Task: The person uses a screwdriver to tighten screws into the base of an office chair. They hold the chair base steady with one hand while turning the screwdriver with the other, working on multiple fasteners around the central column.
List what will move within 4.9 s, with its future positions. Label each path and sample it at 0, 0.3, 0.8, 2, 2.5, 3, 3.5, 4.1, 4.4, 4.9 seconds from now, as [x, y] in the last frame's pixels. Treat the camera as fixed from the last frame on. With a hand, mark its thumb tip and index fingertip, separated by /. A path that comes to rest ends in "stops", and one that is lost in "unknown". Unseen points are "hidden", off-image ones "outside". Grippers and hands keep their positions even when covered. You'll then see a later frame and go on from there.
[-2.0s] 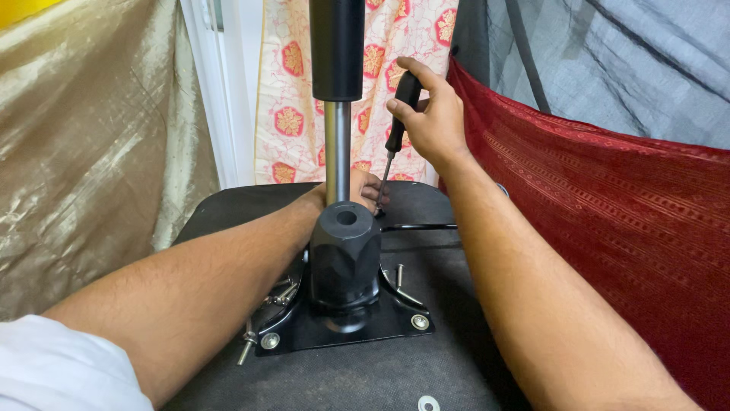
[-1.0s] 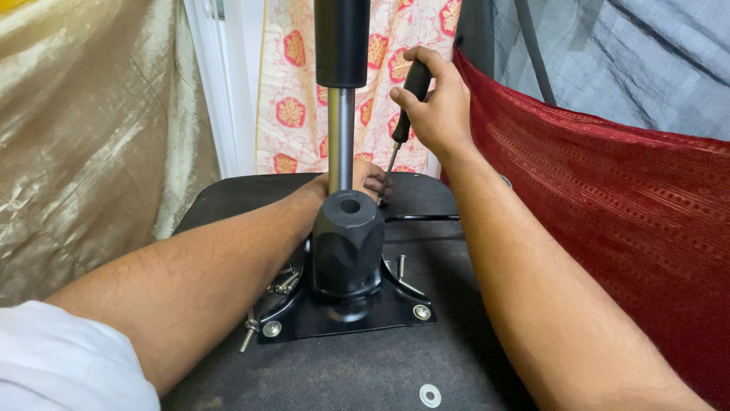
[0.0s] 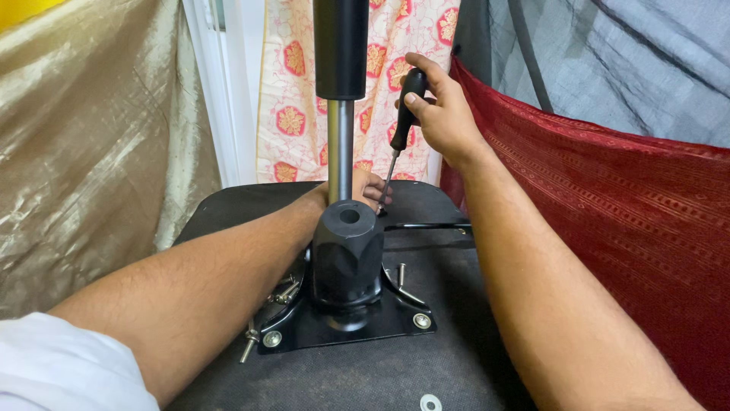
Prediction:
right hand: [406, 98]/[406, 55] [412, 101]/[405, 60] [411, 102]/[403, 60] [407, 104]/[397, 60] [399, 106]/[402, 67] [402, 108]/[409, 62] [392, 103]/[403, 65] [385, 101]/[402, 68] [392, 105]/[399, 64] [395, 112]/[398, 61]

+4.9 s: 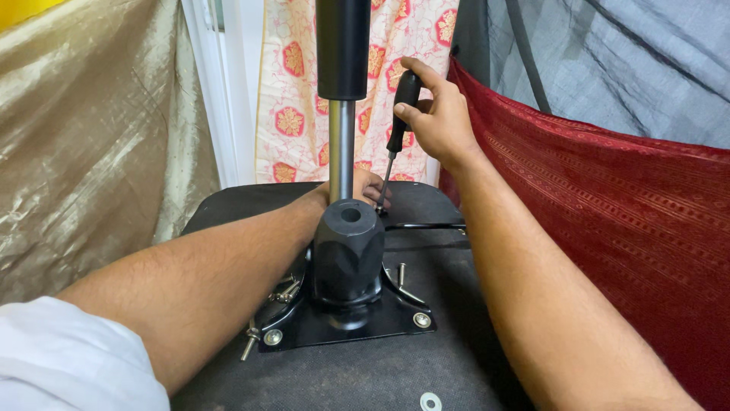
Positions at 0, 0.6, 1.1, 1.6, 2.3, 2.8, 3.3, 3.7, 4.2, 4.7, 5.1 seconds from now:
right hand: [398, 110]/[401, 59] [393, 114]/[403, 62] [386, 120]/[394, 60] [390, 115]/[403, 59] [387, 109]/[391, 54] [385, 105]/[389, 59] [394, 107]/[404, 70] [392, 109]/[394, 66] [388, 107]/[389, 62] [390, 103]/[413, 67] [393, 110]/[400, 65]

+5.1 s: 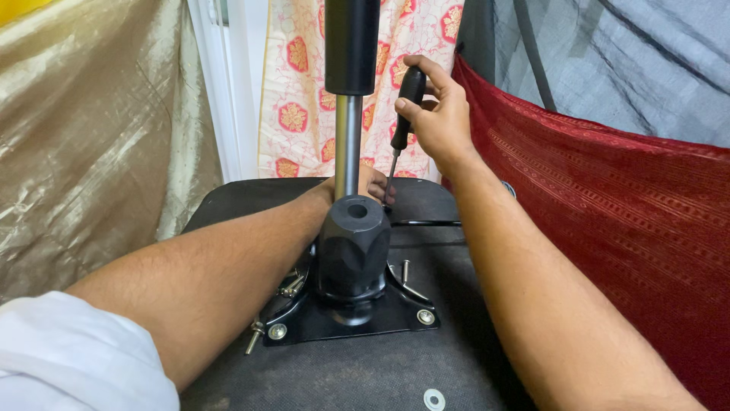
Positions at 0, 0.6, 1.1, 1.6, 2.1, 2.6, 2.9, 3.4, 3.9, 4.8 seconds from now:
right hand: [398, 106]/[406, 60] [398, 101]/[407, 56] [391, 106]/[405, 62] [398, 110]/[408, 62] [386, 105]/[398, 58] [379, 107]/[398, 65] [389, 105]/[397, 56] [400, 107]/[409, 57] stops

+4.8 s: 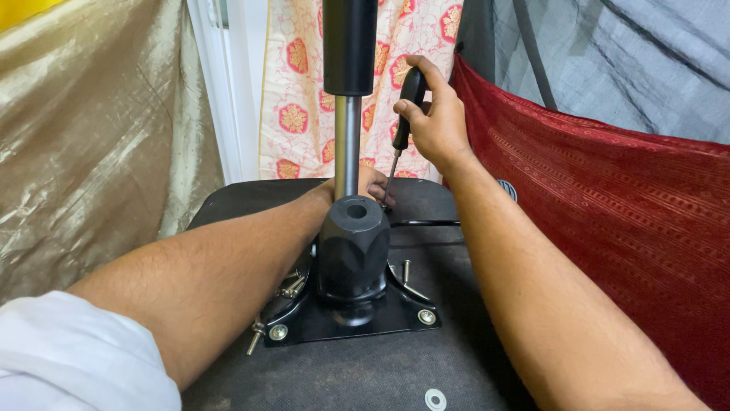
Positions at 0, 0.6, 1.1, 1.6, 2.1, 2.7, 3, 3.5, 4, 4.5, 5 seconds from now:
right hand: [396, 107]/[408, 60] [395, 107]/[408, 60] [399, 108]/[405, 55] [383, 111]/[390, 55] [394, 113]/[403, 59] [396, 107]/[405, 57] [396, 110]/[413, 67] [395, 109]/[406, 66] [402, 108]/[408, 67] [407, 96]/[420, 59] [401, 97]/[420, 62]

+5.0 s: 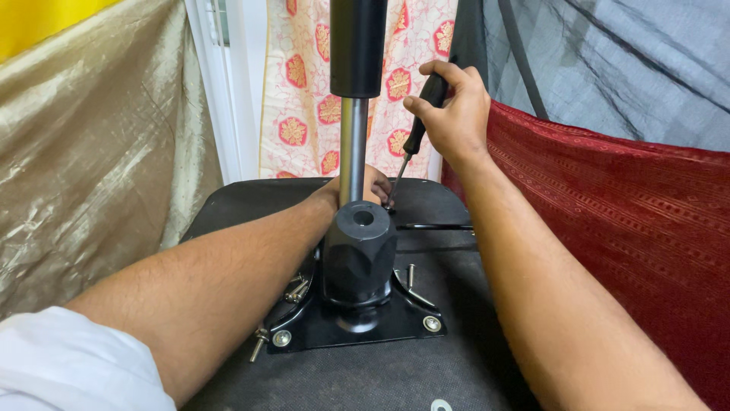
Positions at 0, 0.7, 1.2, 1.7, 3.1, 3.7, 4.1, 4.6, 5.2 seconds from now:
black-handled screwdriver: [417, 132] [403, 121] [409, 125] [409, 129] [395, 122] [395, 126] [401, 127] [406, 127] [413, 127]
right hand: [407, 106]/[426, 72] [391, 91]/[402, 60] [397, 101]/[413, 67] [400, 102]/[416, 66] [386, 97]/[387, 49] [397, 105]/[392, 55] [391, 103]/[409, 63] [391, 96]/[409, 66] [406, 101]/[420, 65]

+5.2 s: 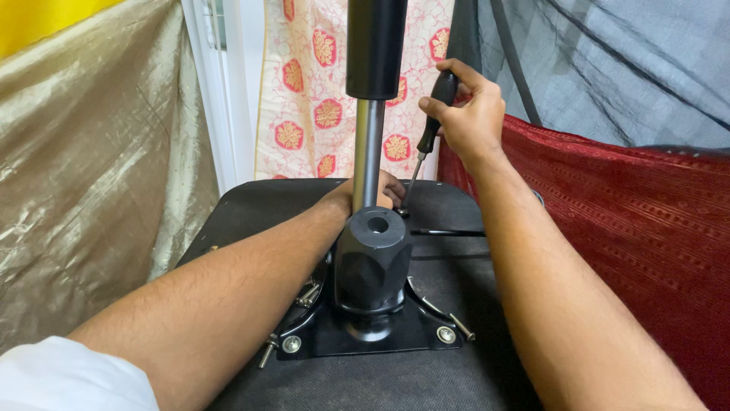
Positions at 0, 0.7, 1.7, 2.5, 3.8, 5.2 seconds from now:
right hand: [423, 105]/[437, 67] [416, 115]/[424, 55] [410, 112]/[433, 65] [406, 111]/[422, 66] [417, 89]/[426, 58] [411, 112]/[418, 58]

